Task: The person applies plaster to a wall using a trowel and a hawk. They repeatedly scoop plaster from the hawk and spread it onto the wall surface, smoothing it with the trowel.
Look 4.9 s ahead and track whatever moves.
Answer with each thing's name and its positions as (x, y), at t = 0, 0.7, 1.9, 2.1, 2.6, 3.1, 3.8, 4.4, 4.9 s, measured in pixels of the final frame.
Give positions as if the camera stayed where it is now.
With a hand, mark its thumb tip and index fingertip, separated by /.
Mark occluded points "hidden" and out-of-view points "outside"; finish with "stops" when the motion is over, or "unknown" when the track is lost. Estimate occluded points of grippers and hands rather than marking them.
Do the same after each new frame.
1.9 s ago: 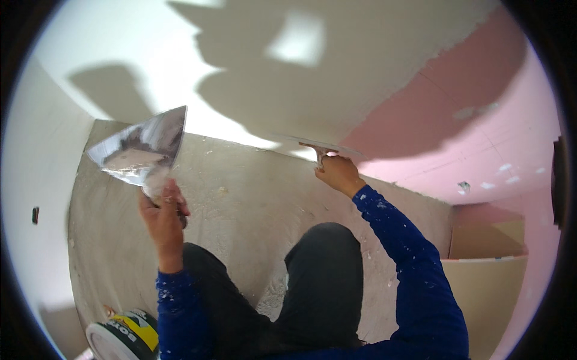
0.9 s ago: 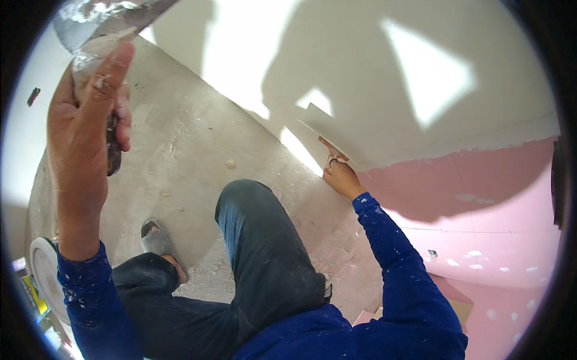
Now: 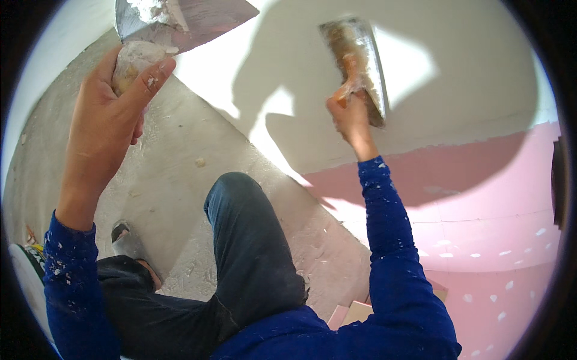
wide metal putty knife: (158, 25) (157, 33) (171, 23) (164, 31) (162, 16) (187, 13) (185, 7) (180, 10) (183, 14)
orange-handled plastering trowel: (354, 72) (303, 148) (407, 89) (322, 138) (306, 149) (358, 87) (317, 159) (338, 129) (461, 121)
left hand: (174, 60)/(156, 65) (169, 70)/(149, 68) (190, 62)/(162, 49) (186, 62)/(154, 55) (153, 71)/(140, 66) (182, 67)/(165, 55) (175, 66)/(157, 59) (172, 68)/(158, 57) (178, 66)/(162, 54)
right hand: (330, 99)/(335, 105) (299, 173)/(306, 173) (371, 125)/(376, 126) (314, 166)/(320, 167) (305, 169)/(307, 169) (335, 117)/(340, 118) (313, 180)/(317, 180) (326, 155)/(331, 155) (435, 135)/(433, 140)

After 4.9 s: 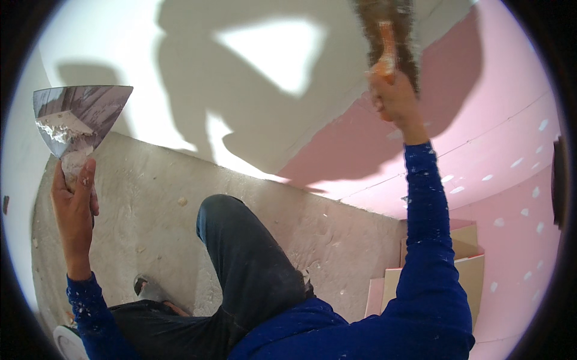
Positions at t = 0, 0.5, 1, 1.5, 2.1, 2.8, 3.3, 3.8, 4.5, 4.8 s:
orange-handled plastering trowel: (389, 45) (291, 154) (285, 142) (335, 61) (392, 83) (319, 116) (276, 140) (316, 40) (280, 141) (276, 137)
right hand: (366, 77)/(370, 83) (289, 176)/(293, 174) (282, 165)/(289, 165) (321, 105)/(329, 104) (367, 109)/(365, 123) (312, 157)/(318, 161) (276, 165)/(283, 164) (292, 71)/(301, 76) (279, 167)/(287, 166) (274, 162)/(282, 160)

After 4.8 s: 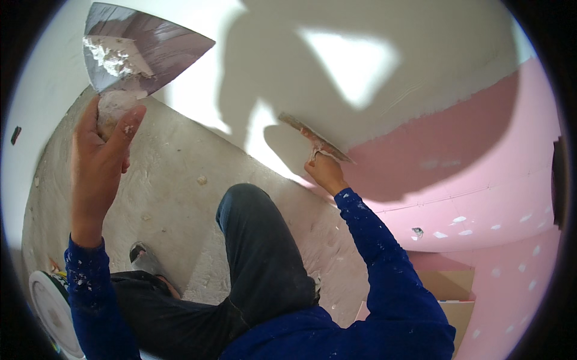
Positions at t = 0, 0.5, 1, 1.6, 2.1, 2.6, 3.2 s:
wide metal putty knife: (133, 61) (134, 60) (130, 64) (132, 60) (136, 63) (145, 61) (259, 188)
orange-handled plastering trowel: (316, 139) (409, 55) (307, 157) (312, 134) (417, 76) (523, 68) (293, 62)
left hand: (143, 109)/(129, 103) (142, 106)/(131, 100) (137, 109)/(125, 104) (138, 110)/(123, 101) (139, 109)/(123, 94) (145, 111)/(132, 92) (219, 209)/(223, 197)
right hand: (308, 163)/(315, 164) (367, 77)/(371, 85) (300, 179)/(306, 178) (302, 159)/(309, 160) (397, 109)/(402, 112) (499, 83)/(497, 100) (328, 78)/(309, 109)

